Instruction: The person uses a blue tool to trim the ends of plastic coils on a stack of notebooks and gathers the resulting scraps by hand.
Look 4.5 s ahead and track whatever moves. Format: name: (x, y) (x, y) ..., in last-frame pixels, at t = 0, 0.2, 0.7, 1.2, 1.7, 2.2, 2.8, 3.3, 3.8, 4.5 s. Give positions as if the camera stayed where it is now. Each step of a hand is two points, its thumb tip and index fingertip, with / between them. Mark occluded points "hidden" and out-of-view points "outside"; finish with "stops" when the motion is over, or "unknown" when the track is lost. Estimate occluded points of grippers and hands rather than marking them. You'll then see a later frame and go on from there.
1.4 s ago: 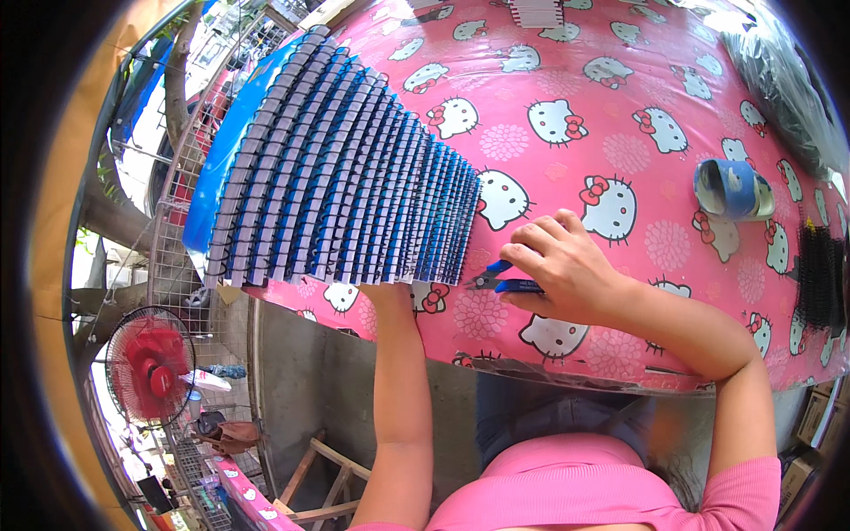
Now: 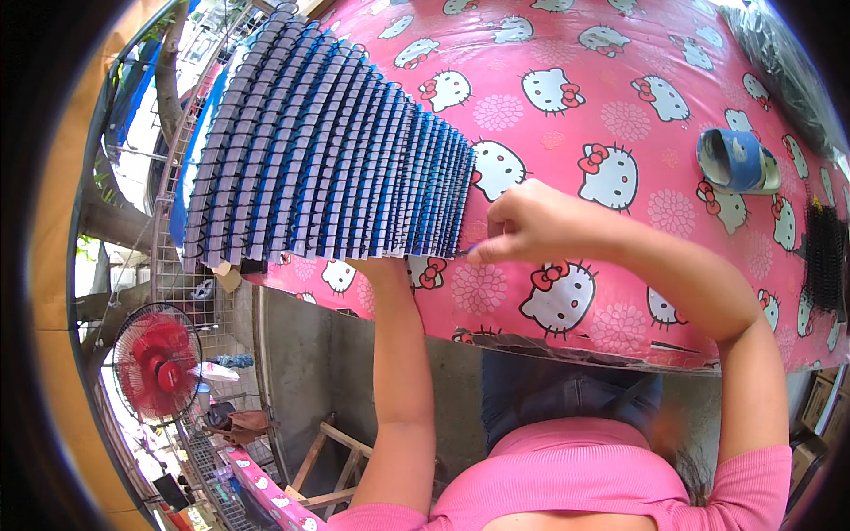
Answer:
blue-handled cutting pliers: (475, 247) (494, 245) (496, 245) (513, 244) (538, 246) (540, 243) (517, 248) (531, 263) (509, 250) (602, 212)
left hand: (381, 203)/(356, 190) (365, 208)/(350, 191) (371, 204)/(350, 190) (360, 214)/(339, 198) (439, 264)/(490, 195) (426, 244)/(445, 224) (424, 245)/(440, 233) (423, 245)/(448, 229) (428, 246)/(447, 228) (402, 325)/(385, 309)
right hand: (486, 255)/(506, 239) (494, 269)/(504, 231) (499, 264)/(504, 232) (514, 258)/(510, 218) (509, 257)/(506, 217) (512, 255)/(509, 219) (494, 255)/(487, 222) (481, 250)/(489, 236) (496, 258)/(492, 219) (595, 241)/(605, 199)

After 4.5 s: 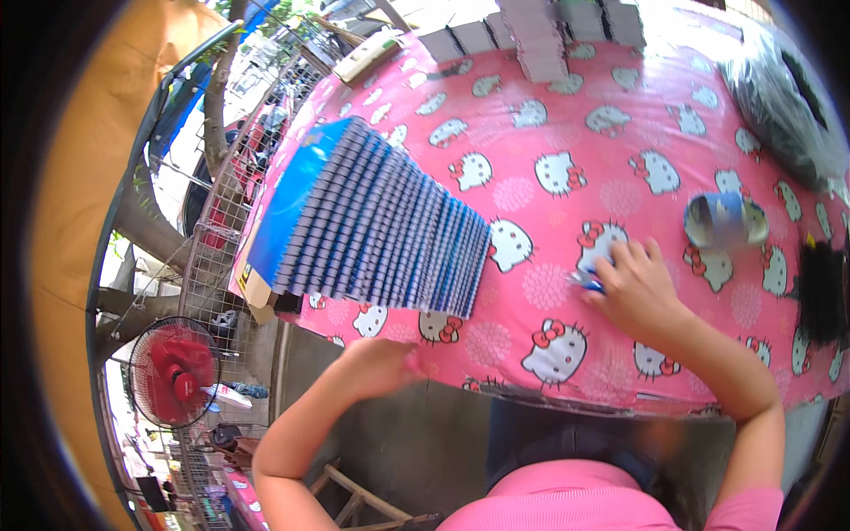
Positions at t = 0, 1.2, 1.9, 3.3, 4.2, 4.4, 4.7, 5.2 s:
stack of blue spiral notebooks: (375, 228) (391, 211) (414, 207) (382, 209) (415, 215) (408, 211) (416, 202) (374, 197)
blue-handled cutting pliers: (590, 281) (624, 283) (624, 283) (624, 283) (613, 298) (615, 279) (655, 234) (623, 224)
left hand: (419, 373)/(405, 358) (408, 265)/(429, 246) (396, 233)/(413, 228) (249, 205)/(309, 137) (432, 302)/(400, 284) (453, 328)/(413, 289) (459, 305)/(440, 289) (380, 281)/(346, 269)
right hand: (592, 306)/(603, 269) (450, 198)/(436, 229) (467, 252)/(495, 262) (361, 272)/(348, 119) (600, 310)/(615, 259) (608, 295)/(617, 253) (646, 255)/(650, 233) (618, 234)/(619, 206)

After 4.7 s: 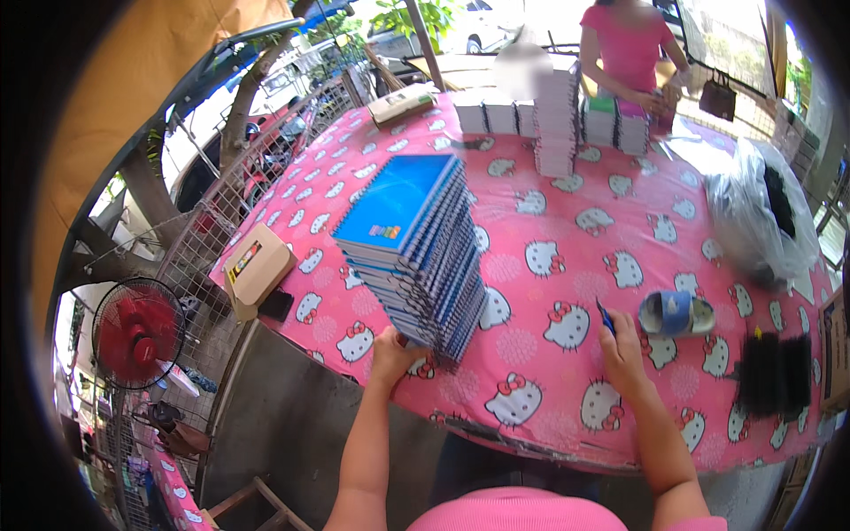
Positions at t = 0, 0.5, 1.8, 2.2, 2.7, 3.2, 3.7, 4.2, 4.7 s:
blue-handled cutting pliers: (607, 319) (581, 305) (473, 273) (461, 274) (465, 277) (462, 280) (456, 289) (458, 296) (462, 302)
left hand: (429, 355)/(415, 337) (371, 318)/(340, 299) (398, 276)/(381, 271) (400, 276)/(380, 274) (411, 286)/(392, 290) (404, 284)/(385, 288) (386, 282)/(385, 276) (402, 290)/(384, 281) (403, 293)/(377, 281)
right hand: (598, 335)/(605, 319) (577, 314)/(581, 294) (452, 285)/(504, 242) (449, 289)/(505, 260) (451, 294)/(495, 238) (457, 297)/(509, 268) (445, 303)/(495, 265) (448, 305)/(497, 276) (455, 321)/(502, 293)

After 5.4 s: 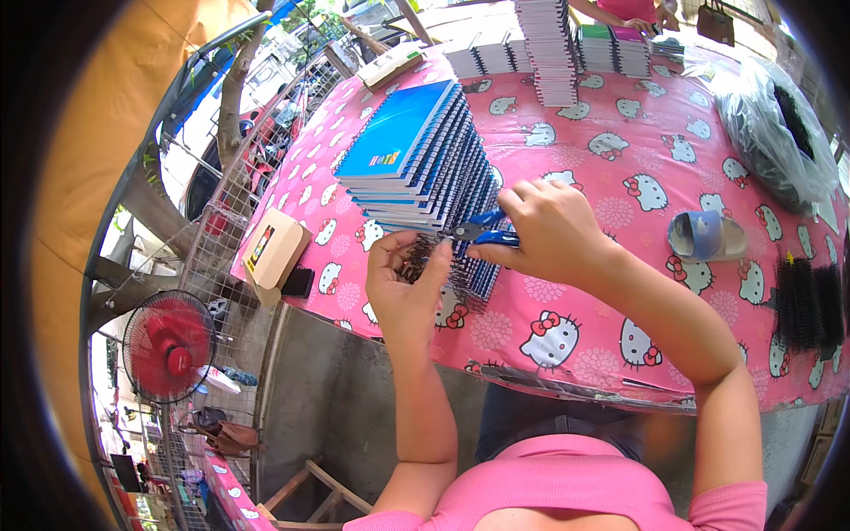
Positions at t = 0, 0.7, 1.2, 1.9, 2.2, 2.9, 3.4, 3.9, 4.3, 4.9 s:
blue-handled cutting pliers: (483, 228) (504, 241) (501, 244) (509, 262) (495, 266) (511, 265) (500, 271) (499, 283) (510, 272) (497, 281)
bunch of black coil scraps: (410, 269) (406, 277) (428, 275) (419, 280) (432, 282) (431, 289) (439, 292) stops
left hand: (442, 243)/(414, 233) (438, 254)/(416, 246) (453, 260)/(429, 252) (447, 266)/(420, 259) (455, 270)/(428, 257) (459, 280)/(432, 267) (462, 281)/(440, 270) (467, 285)/(442, 274) stops
right hand: (480, 256)/(519, 215) (492, 266)/(532, 231) (490, 262)/(528, 225) (498, 282)/(534, 254) (491, 284)/(526, 259) (502, 287)/(532, 250) (495, 286)/(528, 257) (495, 296)/(527, 270) (505, 291)/(531, 253) (494, 301)/(522, 270)

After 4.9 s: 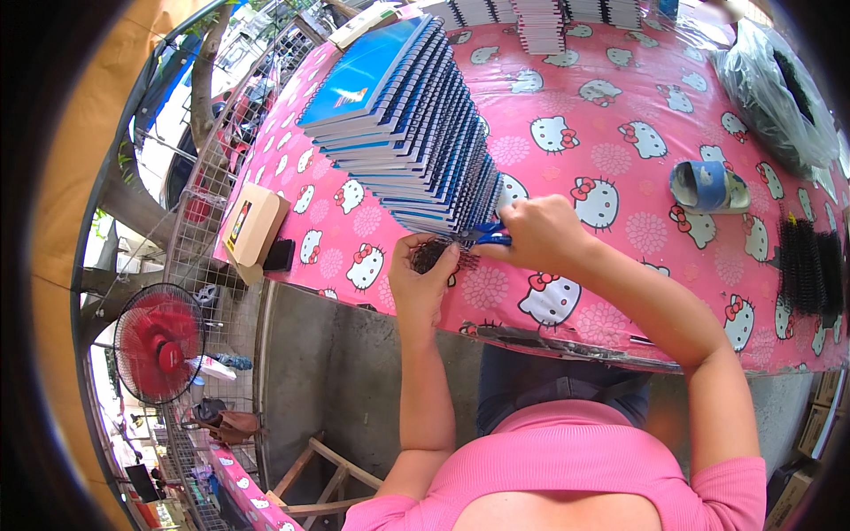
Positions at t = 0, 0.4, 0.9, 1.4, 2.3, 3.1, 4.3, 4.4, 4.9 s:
blue-handled cutting pliers: (487, 235) (490, 231) (498, 231) (495, 238) (500, 242) (513, 245) (507, 242) (501, 246) (500, 248)
bunch of black coil scraps: (426, 256) (427, 257) (424, 259) (430, 260) (439, 260) (452, 275) (465, 272) stops
left hand: (454, 246)/(432, 236) (453, 247)/(433, 239) (451, 245)/(430, 239) (453, 249)/(434, 241) (466, 255)/(447, 247) (471, 262)/(448, 254) (478, 266)/(460, 260) stops
right hand: (486, 256)/(514, 222) (490, 251)/(514, 209) (488, 245)/(521, 216) (489, 255)/(520, 223) (498, 258)/(523, 228) (512, 258)/(535, 228) (514, 260)/(529, 222) (512, 262)/(526, 223) (510, 265)/(534, 246)

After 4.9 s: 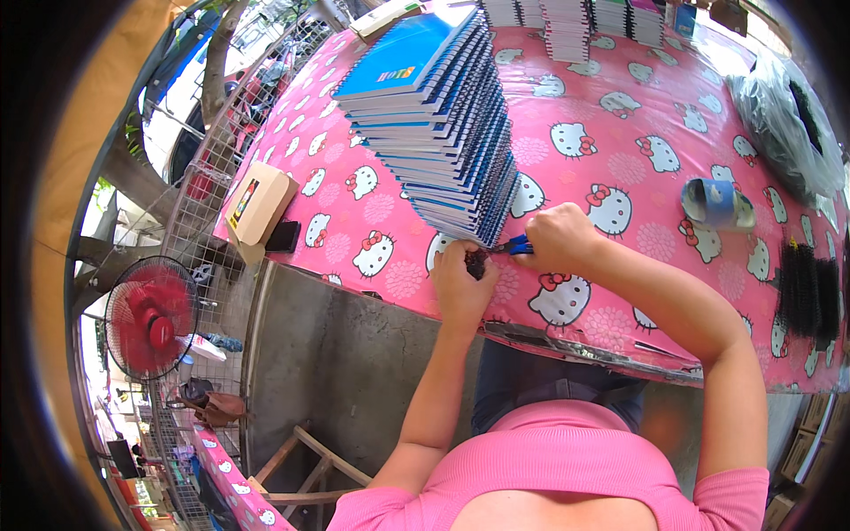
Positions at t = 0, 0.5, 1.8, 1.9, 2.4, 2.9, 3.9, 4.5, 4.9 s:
blue-handled cutting pliers: (515, 246) (648, 204) (644, 202) (643, 201) (650, 203) (651, 200) (651, 199) (647, 202) (619, 205)
bunch of black coil scraps: (474, 264) (525, 284) (567, 193) (563, 191) (565, 198) (569, 202) (568, 201) (562, 206) (584, 149)
left hand: (487, 262)/(472, 249) (533, 282)/(526, 255) (556, 163)/(569, 167) (549, 164)/(564, 164) (555, 171)/(565, 161) (559, 169)/(572, 167) (550, 173)/(568, 165) (541, 181)/(563, 173) (575, 120)/(593, 118)
right hand: (524, 263)/(548, 247) (655, 178)/(623, 202) (656, 182)/(621, 201) (657, 182)/(621, 201) (664, 184)/(625, 202) (665, 182)/(625, 202) (665, 184)/(625, 202) (661, 185)/(622, 202) (628, 182)/(593, 204)

